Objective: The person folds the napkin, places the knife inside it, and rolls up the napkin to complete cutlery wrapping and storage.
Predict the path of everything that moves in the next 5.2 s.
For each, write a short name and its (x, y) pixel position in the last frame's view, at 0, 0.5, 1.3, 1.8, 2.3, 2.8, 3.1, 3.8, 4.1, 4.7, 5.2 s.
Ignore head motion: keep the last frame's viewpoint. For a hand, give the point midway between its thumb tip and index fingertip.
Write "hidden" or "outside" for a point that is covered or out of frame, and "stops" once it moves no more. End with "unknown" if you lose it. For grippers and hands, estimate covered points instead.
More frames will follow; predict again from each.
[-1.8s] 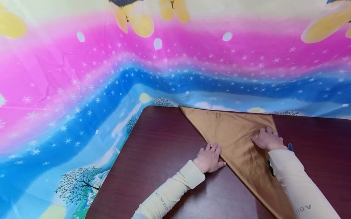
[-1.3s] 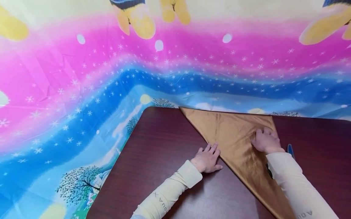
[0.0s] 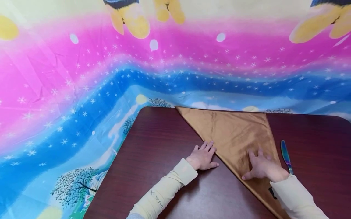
gold satin napkin: (242, 142) (242, 142) (242, 142) (242, 143) (240, 145) (235, 149) (230, 152) (220, 158) (216, 161) (214, 165) (215, 164)
left hand: (220, 157) (214, 150) (205, 141) (205, 142) unknown
right hand: (249, 164) (250, 167) (251, 168) (251, 169) (251, 172) (248, 176) (247, 179) (243, 185) (242, 187) stops

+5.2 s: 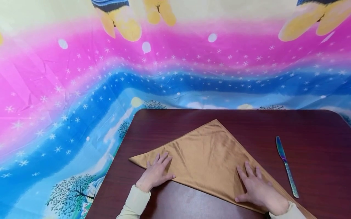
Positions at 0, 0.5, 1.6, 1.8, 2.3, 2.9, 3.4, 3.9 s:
gold satin napkin: (212, 163) (212, 164) (212, 164) (212, 164) (212, 164) (211, 169) (211, 171) (211, 172)
left hand: (175, 167) (174, 168) (175, 165) (170, 164) (151, 162) (140, 171) (142, 176) (153, 181)
right hand: (238, 184) (238, 184) (239, 183) (240, 185) (244, 189) (247, 192) stops

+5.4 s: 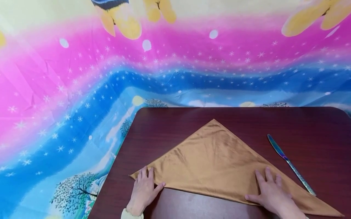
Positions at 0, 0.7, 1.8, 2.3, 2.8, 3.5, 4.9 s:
left hand: (160, 177) (164, 177) (171, 178) stops
right hand: (252, 184) (256, 180) (283, 169) (296, 172) (298, 171) (297, 167) (303, 171)

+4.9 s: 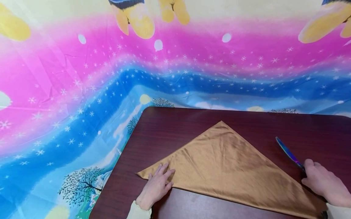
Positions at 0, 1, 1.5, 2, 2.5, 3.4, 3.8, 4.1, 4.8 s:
iridescent table knife: (301, 166) (300, 163) (296, 161) (292, 159) (282, 160) (264, 164) (258, 166) (254, 167) (245, 172)
right hand: (311, 180) (310, 175) (305, 171) (300, 168) (290, 167) (271, 170) (265, 172) (262, 175) (256, 178)

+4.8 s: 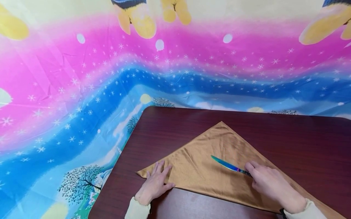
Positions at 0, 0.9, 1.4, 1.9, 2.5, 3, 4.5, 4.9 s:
iridescent table knife: (245, 172) (234, 179) (231, 182) (229, 184) (227, 186) (224, 186) (225, 190) (225, 190)
right hand: (256, 178) (247, 183) (241, 185) (238, 186) (237, 187) (234, 188) (234, 191) (235, 191)

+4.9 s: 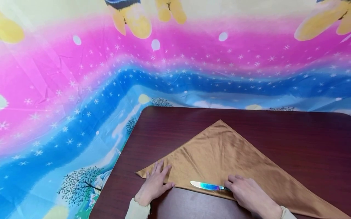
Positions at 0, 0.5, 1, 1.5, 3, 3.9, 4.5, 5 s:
gold satin napkin: (222, 168) (222, 168) (222, 168) (222, 168) (222, 168) (222, 159) (222, 153) (222, 152)
iridescent table knife: (224, 188) (223, 188) (223, 187) (223, 187) (223, 187) (223, 177) (223, 170) (223, 169)
left hand: (174, 175) (174, 175) (174, 175) (174, 175) (175, 175) (176, 167) (177, 161) (173, 160)
right hand: (234, 189) (232, 189) (231, 188) (231, 188) (263, 183) (264, 173) (261, 166) (261, 166)

